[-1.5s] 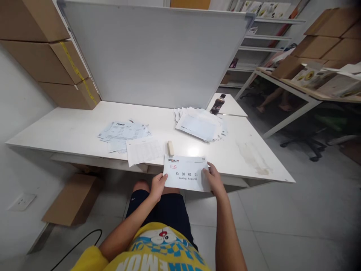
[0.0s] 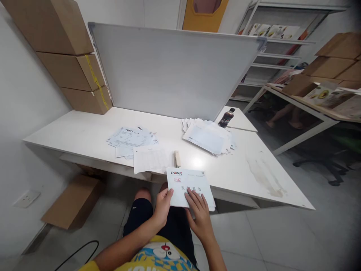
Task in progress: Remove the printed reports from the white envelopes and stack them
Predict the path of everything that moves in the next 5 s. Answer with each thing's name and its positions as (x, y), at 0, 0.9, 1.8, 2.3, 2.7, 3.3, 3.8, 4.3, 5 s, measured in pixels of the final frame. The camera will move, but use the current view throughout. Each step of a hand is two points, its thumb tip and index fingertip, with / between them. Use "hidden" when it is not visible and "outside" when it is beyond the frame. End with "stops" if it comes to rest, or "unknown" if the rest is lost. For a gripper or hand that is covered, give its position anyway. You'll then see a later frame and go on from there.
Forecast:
light blue testing report booklet: (190, 188) (205, 135) (205, 132) stops
white printed sheet: (151, 159) (151, 159) (151, 159) (146, 164) (150, 160) (148, 172) (146, 175) (155, 178) (167, 177)
light blue PONY printed sheet: (133, 137) (133, 137) (129, 139) (130, 140) (98, 149) (130, 181) (141, 176) (153, 170) hidden
left hand: (174, 189)/(177, 191) (138, 194)/(136, 191) (123, 142)/(112, 140) (120, 148)/(117, 146) (86, 161)/(83, 162) (118, 194)/(116, 196) (141, 190)/(141, 188) (143, 187)/(141, 186) (144, 181)/(146, 182)
right hand: (190, 208)/(184, 195) (195, 147)/(196, 147) (192, 165)/(189, 161) (146, 180)/(145, 170) (155, 173)/(150, 170) (154, 188)/(149, 177) (143, 194)/(140, 183) (170, 185)/(170, 176) (182, 184)/(183, 181)

